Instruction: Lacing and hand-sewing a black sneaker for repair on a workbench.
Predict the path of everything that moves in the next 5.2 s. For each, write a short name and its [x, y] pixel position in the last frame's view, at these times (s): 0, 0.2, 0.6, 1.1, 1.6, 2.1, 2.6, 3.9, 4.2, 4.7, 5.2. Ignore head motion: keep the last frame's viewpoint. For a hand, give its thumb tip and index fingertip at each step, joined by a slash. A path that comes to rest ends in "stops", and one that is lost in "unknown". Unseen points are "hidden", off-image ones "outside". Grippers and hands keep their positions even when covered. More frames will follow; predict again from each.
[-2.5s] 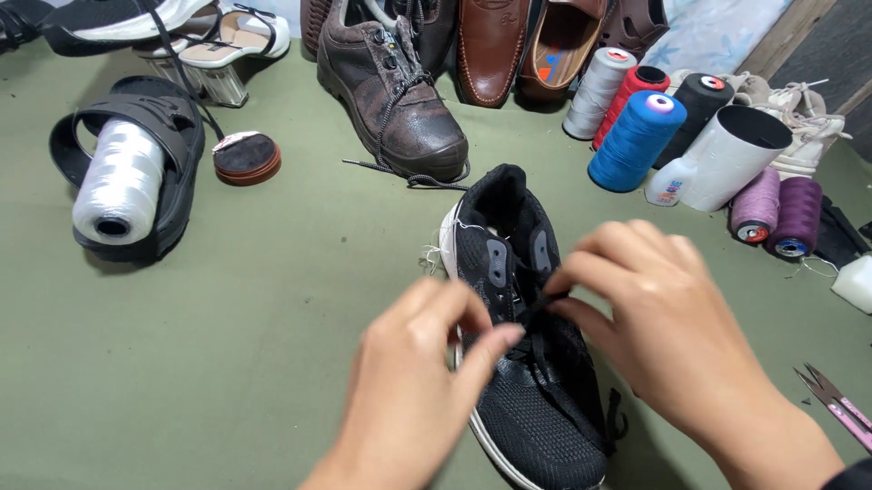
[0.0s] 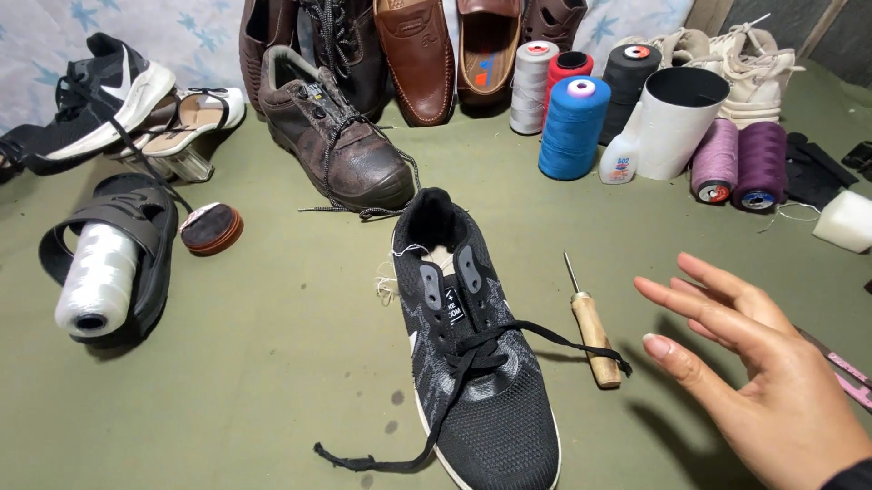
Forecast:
right hand: [655, 350]/[641, 290] [652, 351]/[634, 293] [534, 328]/[512, 271] [472, 291]/[470, 286] [457, 286]/[473, 288] [525, 252]/[527, 224] [528, 338]/[530, 335] [626, 279]/[622, 258] [481, 247]/[463, 243] [463, 294]/[473, 294] [460, 277]/[466, 276]

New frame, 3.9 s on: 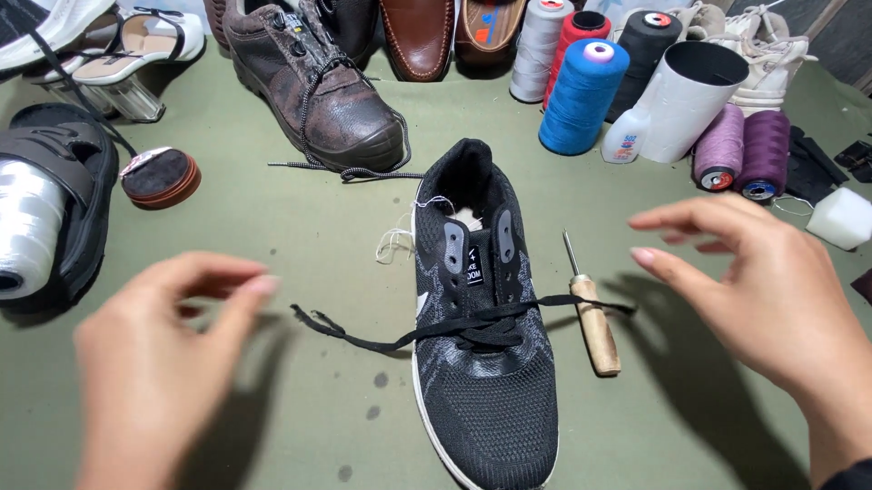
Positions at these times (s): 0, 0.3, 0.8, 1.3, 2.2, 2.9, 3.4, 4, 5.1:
black knit sneaker: [484, 317] [487, 317] [483, 317] [484, 314] [484, 315] [484, 313] [473, 236] [471, 230] [475, 228]
black flat shoelace: [480, 323] [480, 323] [480, 323] [480, 323] [484, 307] [485, 309] [473, 229] [474, 235] [500, 231]
left hand: [275, 294]/[272, 296] [478, 349]/[443, 320] [512, 385]/[439, 322] [472, 344]/[447, 350] [433, 301]/[429, 298] [422, 297]/[412, 277] [421, 227]/[408, 210] [380, 213]/[375, 212] [495, 216]/[488, 234]
right hand: [640, 256]/[636, 235] [491, 214]/[468, 208] [467, 263]/[476, 265] [466, 245]/[471, 245] [527, 279]/[531, 266] [560, 292]/[555, 302] [518, 222]/[518, 244] [624, 238]/[608, 231] [521, 246]/[517, 240]

